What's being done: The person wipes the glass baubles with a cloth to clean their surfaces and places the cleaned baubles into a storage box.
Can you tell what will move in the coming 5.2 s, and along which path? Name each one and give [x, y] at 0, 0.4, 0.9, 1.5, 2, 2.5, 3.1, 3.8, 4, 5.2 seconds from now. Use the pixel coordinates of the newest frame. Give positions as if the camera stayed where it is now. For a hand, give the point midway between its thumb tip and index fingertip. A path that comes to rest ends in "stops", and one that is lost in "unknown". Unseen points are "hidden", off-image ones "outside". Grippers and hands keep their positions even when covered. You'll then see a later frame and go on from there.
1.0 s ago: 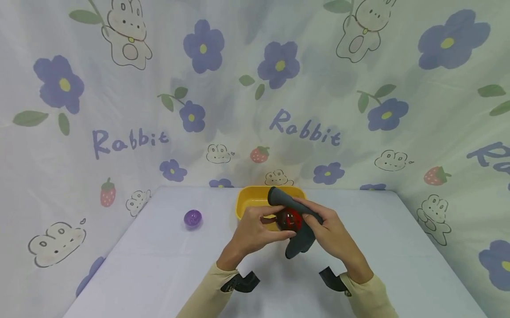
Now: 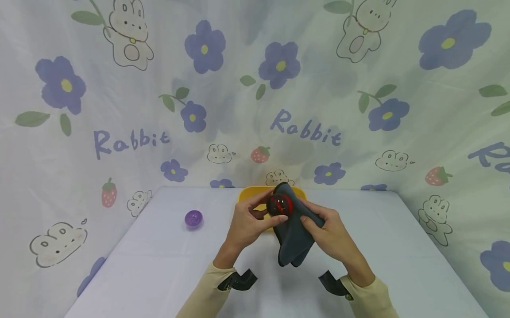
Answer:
red glass bauble: [280, 206] [280, 207] [285, 213] [287, 216] [281, 206] [277, 206] [287, 216] [284, 212] [282, 208] [284, 213]
dark gray cleaning cloth: [295, 227] [298, 222] [297, 213] [300, 224] [296, 226] [297, 222] [299, 215] [297, 226] [296, 225] [297, 213]
left hand: [273, 204] [275, 207] [282, 217] [281, 217] [275, 208] [272, 207] [284, 220] [277, 213] [275, 208] [282, 216]

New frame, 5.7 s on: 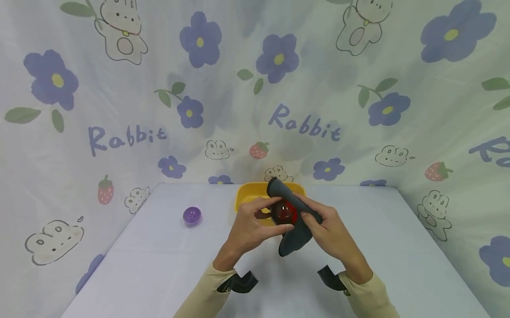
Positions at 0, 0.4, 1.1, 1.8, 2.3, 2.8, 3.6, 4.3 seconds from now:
red glass bauble: [284, 212] [280, 207] [274, 202] [280, 207] [284, 211] [281, 207] [272, 202] [280, 211]
left hand: [279, 214] [274, 206] [269, 200] [278, 211] [281, 214] [275, 207] [268, 201] [279, 213]

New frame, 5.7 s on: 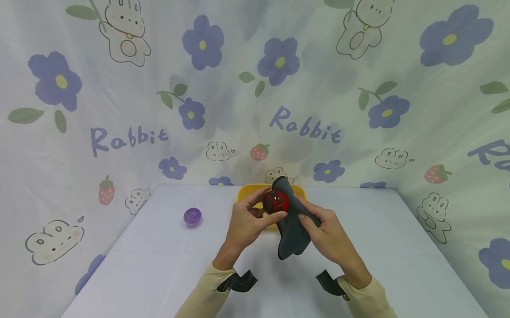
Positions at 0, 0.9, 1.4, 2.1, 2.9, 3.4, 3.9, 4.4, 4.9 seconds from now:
red glass bauble: [276, 202] [280, 209] [282, 211] [278, 205] [279, 208] [284, 215] [284, 213] [282, 209] [277, 206]
left hand: [271, 201] [276, 212] [277, 213] [272, 206] [276, 210] [281, 216] [280, 215] [277, 209] [273, 207]

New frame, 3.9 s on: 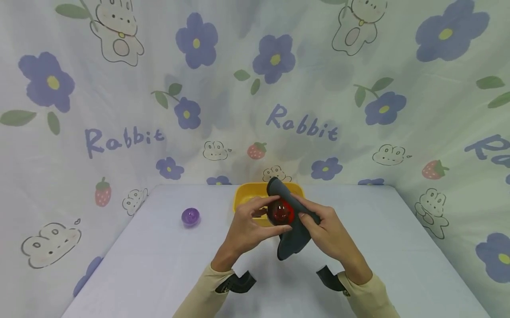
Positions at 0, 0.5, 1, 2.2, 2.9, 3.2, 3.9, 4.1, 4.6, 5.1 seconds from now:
red glass bauble: [280, 212] [278, 208] [272, 206] [282, 218] [278, 209] [276, 204] [279, 204] [278, 206] [270, 196] [270, 194]
dark gray cleaning cloth: [296, 222] [294, 222] [291, 218] [299, 221] [293, 225] [292, 223] [299, 216] [305, 210] [316, 201] [321, 197]
left hand: [277, 214] [273, 209] [269, 207] [279, 219] [273, 209] [271, 204] [271, 204] [270, 206] [263, 197] [263, 195]
right hand: [287, 206] [286, 205] [284, 208] [285, 208] [287, 205] [287, 205] [296, 198] [307, 193] [327, 184] [337, 181]

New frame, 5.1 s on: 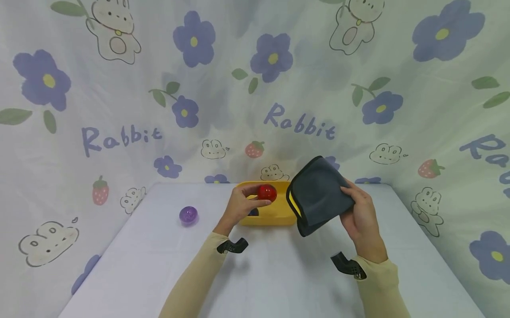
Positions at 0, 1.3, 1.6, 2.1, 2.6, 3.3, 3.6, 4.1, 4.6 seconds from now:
purple glass bauble: [188, 215] [188, 215] [188, 215] [188, 215] [188, 215] [188, 215] [189, 214] [189, 214] [203, 212]
left hand: [260, 194] [261, 197] [260, 200] [257, 195] [225, 186] [176, 206] [180, 212] [180, 214] [193, 212]

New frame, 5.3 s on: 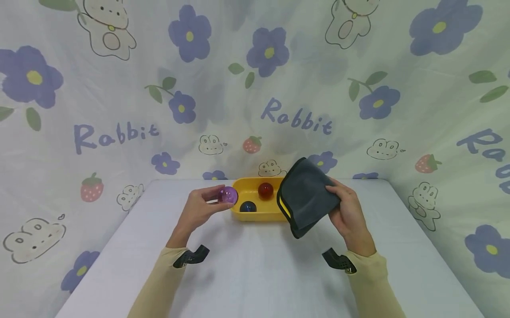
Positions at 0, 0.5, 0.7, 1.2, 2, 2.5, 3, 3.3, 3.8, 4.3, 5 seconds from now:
purple glass bauble: [228, 196] [254, 193] [264, 192] [275, 196] [266, 192] [264, 194] [264, 201] [266, 203] [274, 205] [280, 206] [271, 195]
dark gray cleaning cloth: [306, 197] [301, 198] [299, 199] [292, 199] [283, 203] [283, 203] [273, 192] [271, 190] [283, 201] [293, 211] [285, 214]
left hand: [220, 197] [249, 194] [259, 194] [268, 197] [262, 193] [262, 195] [266, 206] [267, 209] [272, 211] [274, 208] [266, 193]
right hand: [318, 181] [311, 182] [305, 183] [287, 188] [278, 193] [276, 197] [269, 203] [268, 204] [275, 201] [283, 198] [283, 198]

